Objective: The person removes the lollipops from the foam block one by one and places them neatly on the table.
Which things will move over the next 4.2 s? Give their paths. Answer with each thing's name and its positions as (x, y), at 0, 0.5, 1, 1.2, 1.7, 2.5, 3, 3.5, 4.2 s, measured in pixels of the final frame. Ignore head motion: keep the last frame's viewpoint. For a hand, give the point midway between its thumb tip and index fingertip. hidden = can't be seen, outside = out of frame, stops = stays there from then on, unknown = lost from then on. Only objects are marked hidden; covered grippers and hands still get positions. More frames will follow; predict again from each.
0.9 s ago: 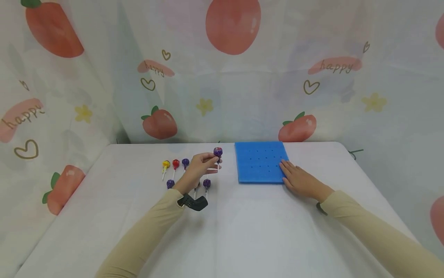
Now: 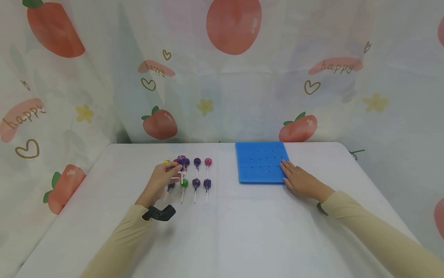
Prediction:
purple lollipop: (181, 163) (161, 169) (158, 182) (158, 185) (159, 187) stops
left hand: (189, 165) (170, 171) (166, 184) (166, 187) (166, 190) (164, 190) (158, 182) (145, 159) (223, 162)

